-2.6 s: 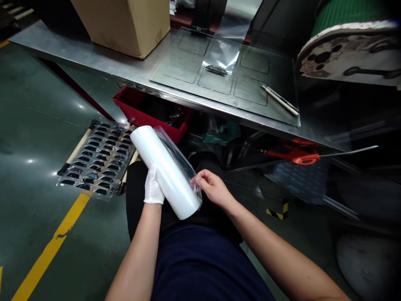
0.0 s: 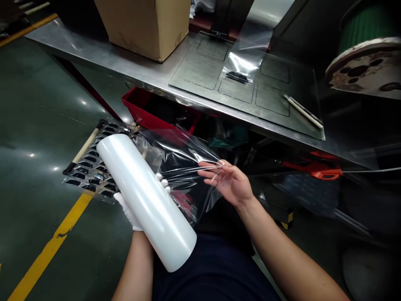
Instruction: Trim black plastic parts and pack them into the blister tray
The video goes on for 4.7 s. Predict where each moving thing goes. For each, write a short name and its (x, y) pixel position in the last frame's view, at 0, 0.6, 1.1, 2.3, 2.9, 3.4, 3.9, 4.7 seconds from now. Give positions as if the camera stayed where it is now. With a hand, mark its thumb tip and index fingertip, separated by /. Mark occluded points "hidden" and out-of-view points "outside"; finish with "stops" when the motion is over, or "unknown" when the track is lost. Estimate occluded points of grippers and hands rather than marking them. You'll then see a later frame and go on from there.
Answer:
roll of clear plastic film: (147, 201) (147, 220) (154, 220) (204, 206) (213, 216) (200, 218) (200, 214) (206, 201)
slim trimming knife and stick: (304, 111) (304, 111) (304, 111) (304, 111) (309, 103) (201, 180) (201, 179) (186, 147)
left hand: (120, 192)/(148, 171) (109, 210)/(146, 180) (118, 207)/(152, 184) (186, 189)/(207, 192) (197, 194)/(197, 183) (179, 195)/(179, 190) (174, 165)/(171, 171) (180, 155)/(177, 167)
right hand: (221, 168)/(222, 169) (222, 174)/(222, 176) (232, 177)/(234, 180) (341, 138)/(337, 128) (312, 106)/(311, 111) (204, 182)/(199, 186) (204, 177)/(199, 182) (191, 151)/(194, 162)

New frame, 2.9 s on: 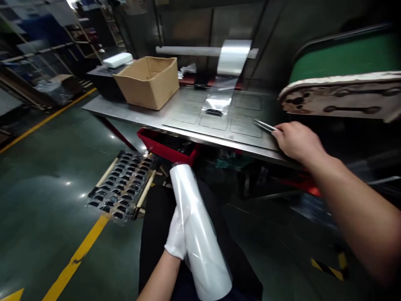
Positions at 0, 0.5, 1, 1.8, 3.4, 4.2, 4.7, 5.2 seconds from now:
roll of clear plastic film: (199, 232) (184, 232) (181, 225) (187, 214) stops
slim trimming knife and stick: (269, 127) (188, 196) (187, 195) (176, 169) (190, 211) (223, 274) (186, 174) (172, 188)
offcut of clear plastic film: hidden hidden hidden (161, 197) (173, 194) hidden hidden (154, 188)
left hand: (185, 210)/(188, 201) (168, 211)/(171, 206) (164, 183)/(163, 189) (160, 174)/(158, 182) (170, 169)/(167, 174) unknown
right hand: (271, 129)/(274, 133) (189, 197)/(187, 202) (188, 193)/(186, 198) (180, 171)/(183, 181) (197, 211)/(206, 217) (231, 272)/(245, 281) (195, 180)/(193, 187) (177, 188)/(178, 194)

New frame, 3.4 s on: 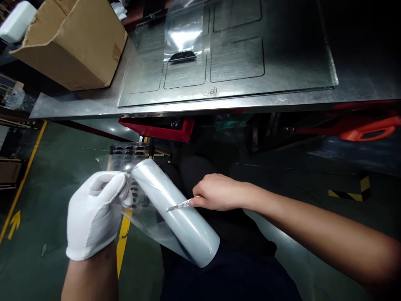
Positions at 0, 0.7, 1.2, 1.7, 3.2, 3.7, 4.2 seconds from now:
slim trimming knife and stick: (183, 204) (232, 260) (168, 163) (156, 184) hidden (187, 170) (303, 23)
offcut of clear plastic film: (139, 209) hidden hidden (116, 207) hidden hidden hidden
right hand: (190, 204)/(204, 206) (239, 260)/(257, 266) (179, 168)/(180, 175) (160, 184)/(166, 187) unknown

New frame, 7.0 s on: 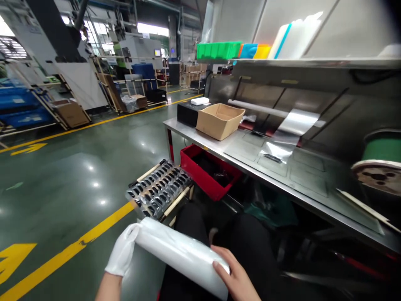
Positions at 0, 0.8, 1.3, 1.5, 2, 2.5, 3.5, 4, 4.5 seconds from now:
roll of clear plastic film: (182, 256) (180, 253) (178, 249) (182, 242) (188, 237) (192, 239) (198, 206) (197, 208) (196, 210)
left hand: (140, 225)/(144, 225) (133, 251)/(131, 254) (140, 235)/(139, 239) (142, 225)/(143, 227) (157, 212)/(154, 202) (165, 213)/(168, 209) (173, 184)/(173, 179) (153, 163)/(151, 166) unknown
right hand: (216, 259)/(210, 249) (218, 235)/(218, 220) (196, 230)/(192, 231) (194, 219)/(193, 226) (207, 214)/(203, 217) (197, 297)/(183, 271) (222, 201)/(221, 208) unknown

